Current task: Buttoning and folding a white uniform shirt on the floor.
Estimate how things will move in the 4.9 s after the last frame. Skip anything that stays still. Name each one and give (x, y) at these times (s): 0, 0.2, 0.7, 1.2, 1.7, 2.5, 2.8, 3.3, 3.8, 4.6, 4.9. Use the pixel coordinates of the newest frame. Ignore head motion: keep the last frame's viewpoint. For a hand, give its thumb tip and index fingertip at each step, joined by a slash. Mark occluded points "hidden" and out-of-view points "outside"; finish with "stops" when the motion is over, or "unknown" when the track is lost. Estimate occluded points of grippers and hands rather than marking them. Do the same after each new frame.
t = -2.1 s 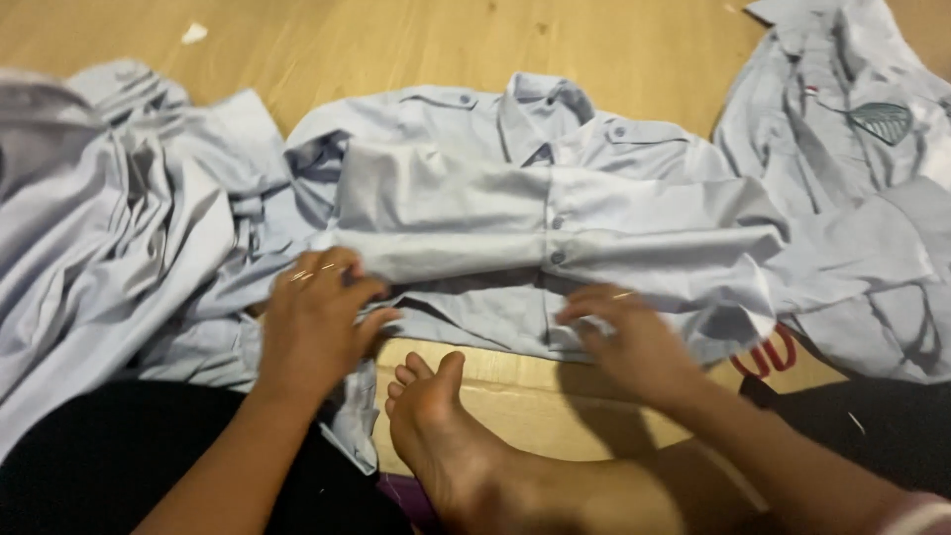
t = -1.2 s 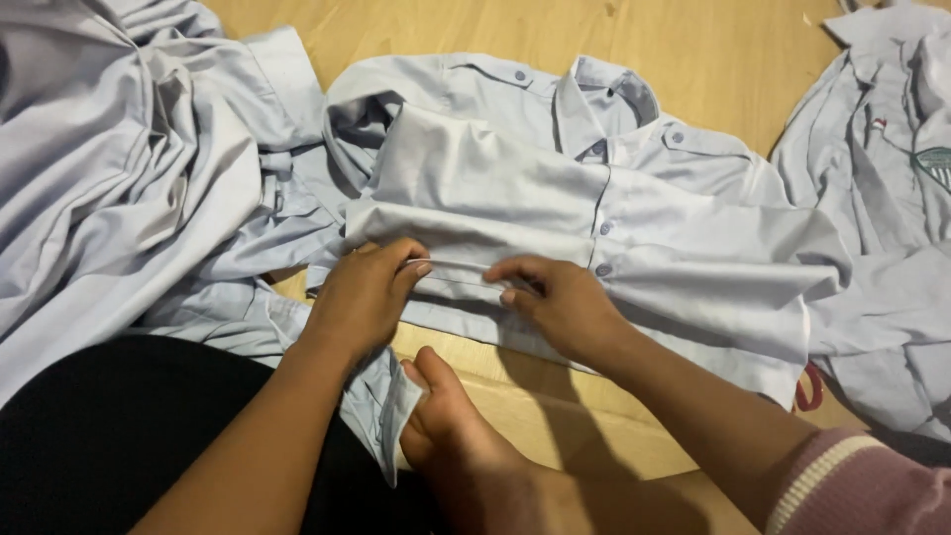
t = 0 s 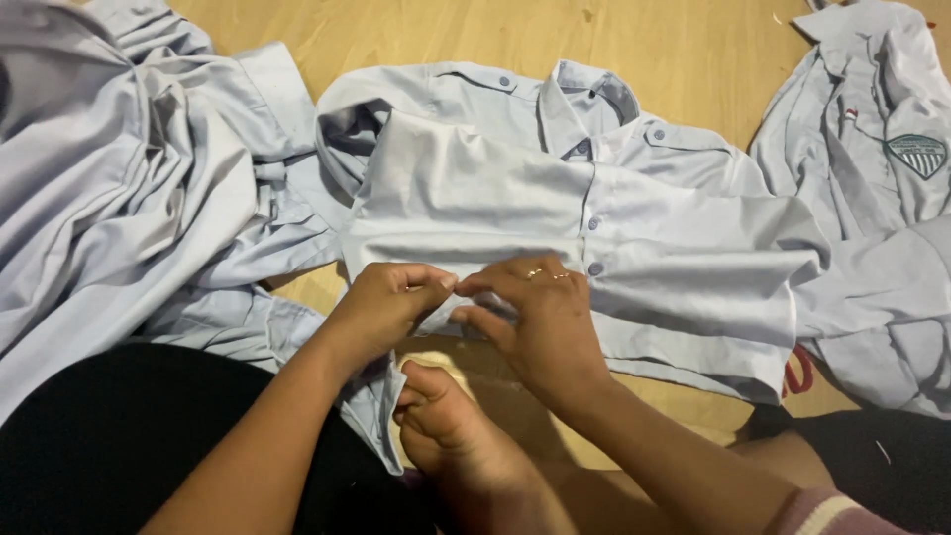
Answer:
left hand: (444, 292)/(460, 283) (445, 303)/(457, 289) (444, 285)/(445, 257) (435, 278)/(437, 249) (427, 287)/(443, 234) (429, 290)/(441, 269) (390, 282)/(434, 264) (440, 301)/(458, 271) (515, 352)/(533, 333) (568, 344)/(563, 336) (584, 324)/(577, 332)
right hand: (464, 313)/(464, 295) (475, 310)/(476, 303) (477, 296)/(486, 291) (498, 317)/(491, 330) (451, 325)/(433, 282) (499, 320)/(523, 361) (502, 369)/(495, 350) (580, 408)/(568, 348) (650, 358)/(651, 326) (674, 326)/(663, 339) (674, 324)/(662, 333)

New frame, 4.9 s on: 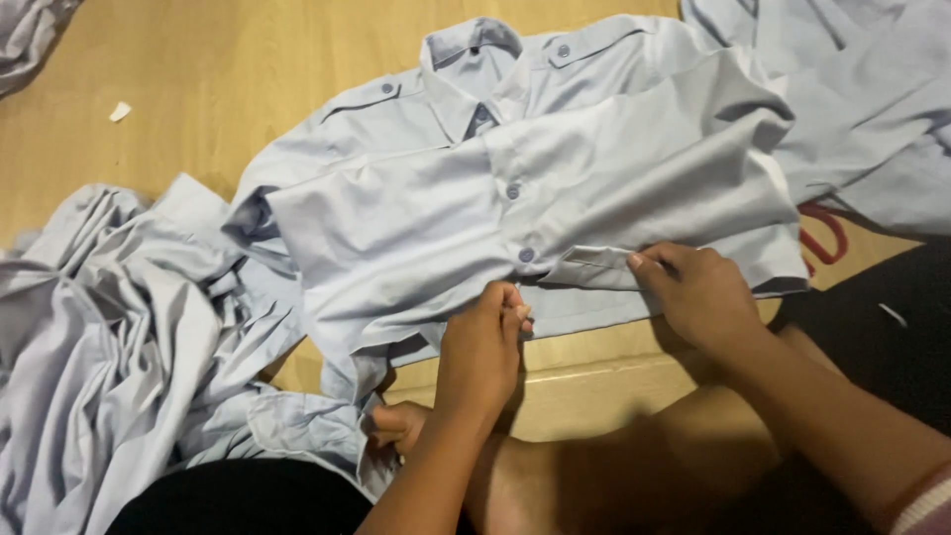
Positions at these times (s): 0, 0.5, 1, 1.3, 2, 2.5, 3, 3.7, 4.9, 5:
white uniform shirt with name tag and round badge: (505, 202) (501, 205) (502, 208) (500, 210) (500, 210) (498, 209) (499, 211) (499, 211) (503, 224) (504, 224)
left hand: (522, 306)/(520, 315) (571, 341)/(550, 333) (574, 292)/(566, 294) (535, 264)/(540, 278) (508, 246)/(508, 259) (474, 249)/(481, 266) (439, 243)/(453, 262) (430, 243)/(439, 279) (356, 282)/(298, 276) (361, 281)/(311, 272)
right hand: (634, 257)/(634, 267) (630, 262)/(631, 263) (628, 268)/(627, 278) (650, 243)/(641, 271) (706, 223)/(722, 237) (756, 207)/(717, 182) (730, 217)/(732, 219) (780, 251)/(762, 221) (735, 205)/(774, 172) (714, 211)/(755, 174)

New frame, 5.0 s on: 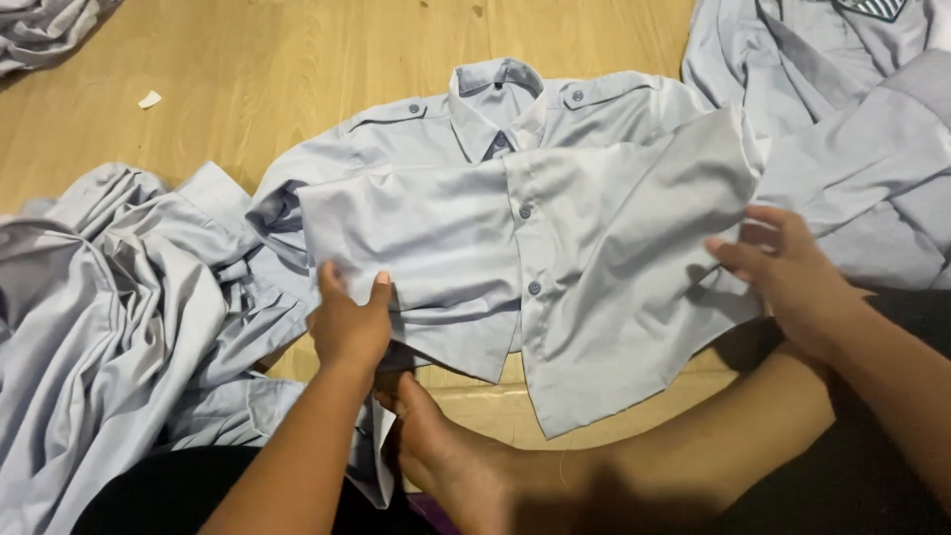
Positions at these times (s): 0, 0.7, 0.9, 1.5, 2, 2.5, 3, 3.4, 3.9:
white uniform shirt with name tag and round badge: (522, 235) (525, 238) (513, 251) (509, 256) (509, 262) stops
left hand: (380, 275)/(330, 264) (339, 287)/(338, 292) (334, 324)/(293, 317) (314, 322)/(295, 323) (303, 301)/(303, 315) (332, 319)/(324, 328) (285, 310)/(291, 322) (309, 313)/(309, 321) (273, 314)/(294, 321)
right hand: (714, 240)/(748, 213) (745, 209)/(746, 224) (760, 295)/(765, 256) (746, 298)/(784, 267) (733, 281)/(759, 261) (745, 245)/(754, 270) (742, 217)/(733, 226) (758, 224)/(738, 228) (786, 219)/(779, 256)

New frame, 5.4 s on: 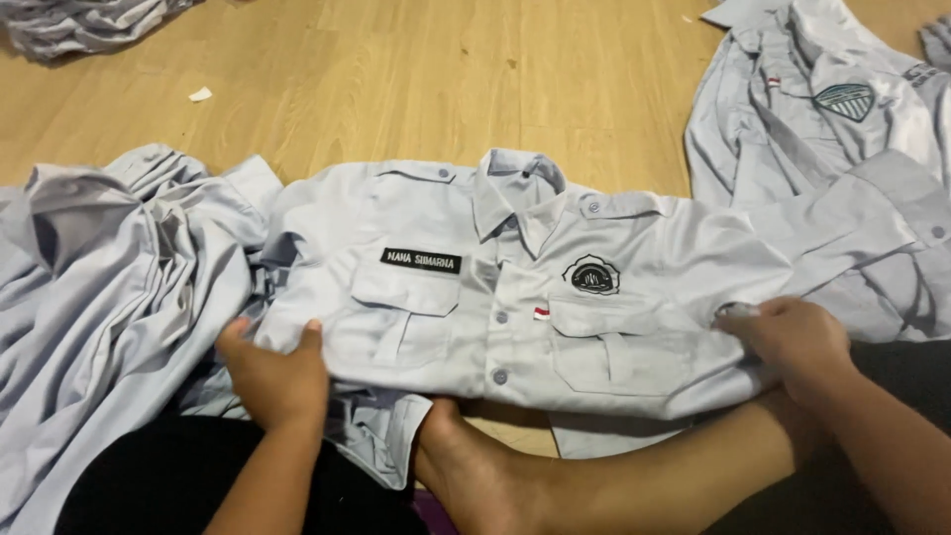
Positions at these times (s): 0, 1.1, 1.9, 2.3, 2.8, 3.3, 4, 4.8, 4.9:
left hand: (309, 324)/(245, 322) (473, 322)/(437, 289) (532, 359)/(501, 307) (525, 358)/(482, 310) (501, 374)/(482, 335) (495, 377)/(437, 339) (493, 376)/(438, 337) (493, 374)/(468, 331) (495, 374)/(462, 330)
right hand: (741, 341)/(743, 314) (565, 377)/(574, 327) (557, 385)/(538, 333) (572, 388)/(565, 336) (596, 385)/(590, 374) (594, 408)/(593, 350) (596, 407)/(592, 351) (586, 404)/(588, 350) (585, 399)/(590, 344)

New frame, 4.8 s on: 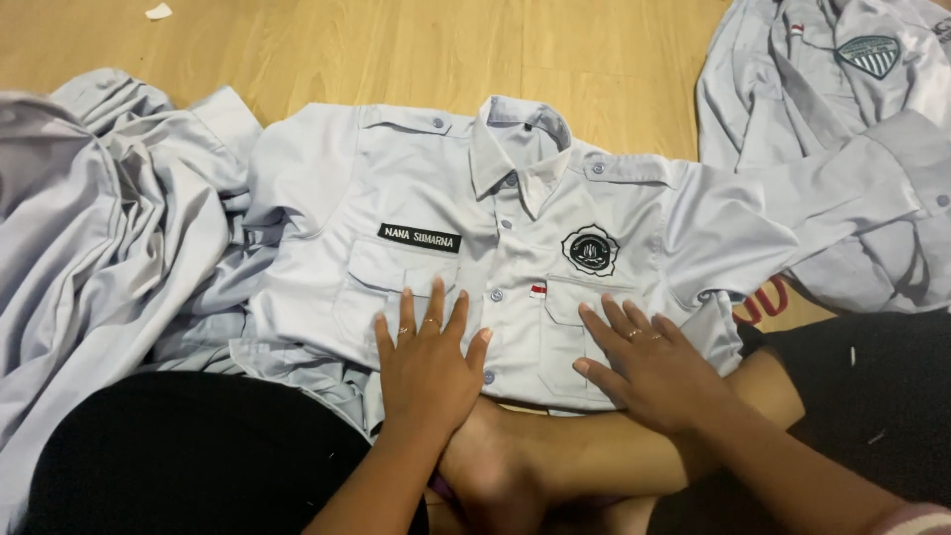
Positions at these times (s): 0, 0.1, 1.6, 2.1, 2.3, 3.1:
left hand: (486, 333)/(460, 289) (487, 333)/(454, 287) (310, 273)/(280, 275) (312, 258)/(309, 268) (332, 259)/(315, 276) (261, 275)/(214, 280)
right hand: (578, 364)/(581, 310) (577, 359)/(584, 305) (702, 287)/(782, 302) (706, 291)/(722, 274) (708, 272)/(697, 269) (736, 290)/(772, 251)

